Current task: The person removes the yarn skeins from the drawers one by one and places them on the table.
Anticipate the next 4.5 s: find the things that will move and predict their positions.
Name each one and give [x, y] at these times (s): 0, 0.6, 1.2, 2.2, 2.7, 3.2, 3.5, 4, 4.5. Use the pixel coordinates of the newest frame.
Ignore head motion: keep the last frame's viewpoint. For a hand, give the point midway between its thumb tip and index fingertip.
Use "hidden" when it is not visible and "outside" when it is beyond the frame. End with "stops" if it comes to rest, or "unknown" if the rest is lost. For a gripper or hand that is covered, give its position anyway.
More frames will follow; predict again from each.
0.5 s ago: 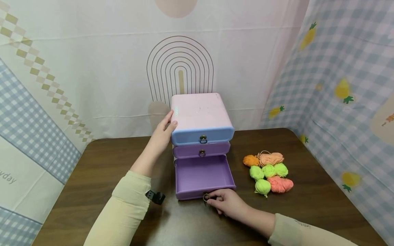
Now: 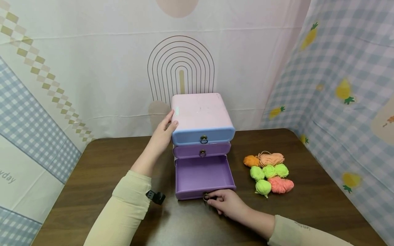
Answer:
purple plastic drawer with ring pull: [204, 180] [204, 179] [203, 177] [203, 172] [202, 170] [201, 167] [200, 166] stops
right hand: [207, 201] [207, 199] [206, 195] [206, 185] [205, 180] [205, 175] [204, 172] [202, 169] [202, 169]

